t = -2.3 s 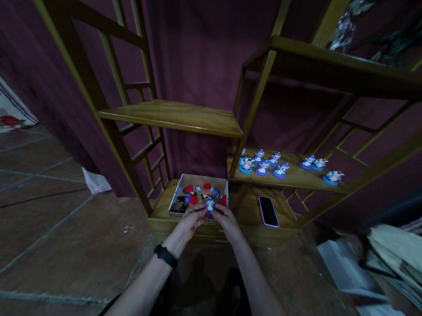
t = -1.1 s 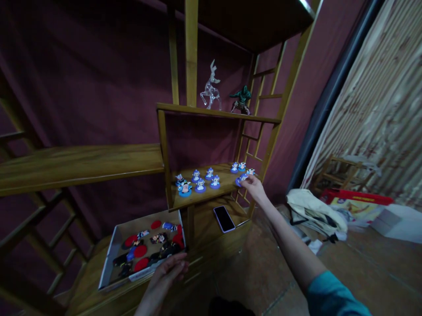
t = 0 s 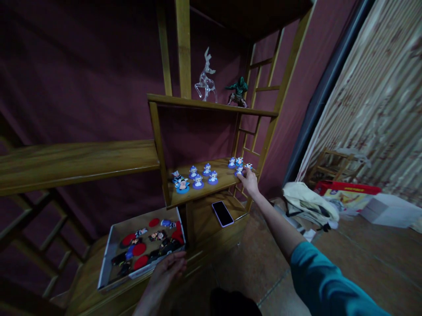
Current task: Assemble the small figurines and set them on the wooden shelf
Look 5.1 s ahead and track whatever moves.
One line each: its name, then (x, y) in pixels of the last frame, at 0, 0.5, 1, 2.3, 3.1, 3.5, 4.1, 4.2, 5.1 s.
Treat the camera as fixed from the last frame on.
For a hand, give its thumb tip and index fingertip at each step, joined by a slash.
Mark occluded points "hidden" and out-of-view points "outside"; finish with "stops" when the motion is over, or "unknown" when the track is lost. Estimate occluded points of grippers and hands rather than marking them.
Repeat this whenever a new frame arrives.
left hand: (186, 259)/(186, 256) (183, 259)/(184, 255) (182, 258)/(183, 255) (70, 285)/(60, 280) (64, 283)/(53, 280) (70, 279)/(59, 276) (69, 280)/(60, 276) (66, 281)/(57, 278) (75, 273)/(68, 269)
right hand: (239, 175)/(242, 168) (239, 176)/(245, 169) (239, 175)/(243, 169) (158, 244)/(150, 244) (149, 249)/(140, 246) (154, 246)/(148, 243) (152, 245)/(145, 246) (148, 245)/(141, 246) (164, 249)/(158, 255)

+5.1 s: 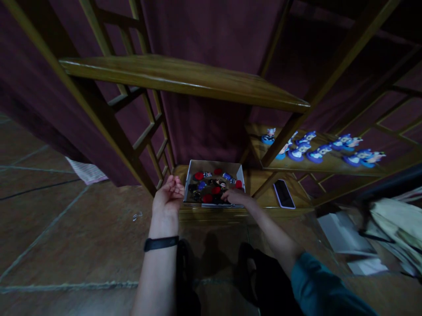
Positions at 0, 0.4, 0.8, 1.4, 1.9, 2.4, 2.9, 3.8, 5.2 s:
left hand: (176, 183)/(173, 177) (175, 182)/(173, 177) (175, 182)/(173, 177) (177, 182)/(174, 176) (177, 181)/(175, 176) (177, 181)/(174, 176) (176, 181)/(174, 176) (175, 182)/(171, 176) (195, 183)/(195, 182)
right hand: (227, 196)/(222, 197) (233, 191)/(225, 192) (234, 199)/(223, 194) (223, 204)/(215, 203) (220, 201)/(217, 204) (233, 175)/(229, 173) (221, 186)/(219, 184) (234, 187)/(234, 188) (197, 193)/(190, 187)

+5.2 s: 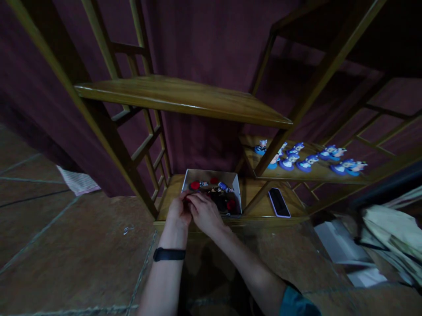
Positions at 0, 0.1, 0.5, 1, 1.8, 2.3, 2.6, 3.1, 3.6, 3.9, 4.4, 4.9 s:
blue-clothed figurine: (224, 187) (224, 187) (221, 185) (216, 187) (236, 192) (237, 191) (234, 193) (233, 195) (232, 196) (232, 197) (232, 199) (237, 197)
round red figurine base: hidden (187, 199) (180, 195) (187, 194) (183, 194) (195, 190) (220, 202) (221, 199) (221, 198) (221, 197) (217, 198) (221, 197)
left hand: (191, 193)/(191, 192) (185, 193)/(187, 192) (172, 188)/(179, 190) (182, 191)/(189, 186) (175, 192)/(179, 190) (200, 194)/(197, 190) (221, 205)/(218, 201) (222, 202)/(221, 199) (227, 200)/(225, 198) stops
right hand: (193, 203)/(186, 197) (201, 195)/(195, 190) (222, 188)/(222, 186) (216, 189)/(215, 186) (242, 194)/(240, 189) (242, 193)/(241, 187) (236, 197)/(236, 190) (233, 198)/(232, 192) (233, 199)/(231, 193) (232, 200)/(231, 193) (231, 201)/(228, 197) (235, 200)/(231, 198)

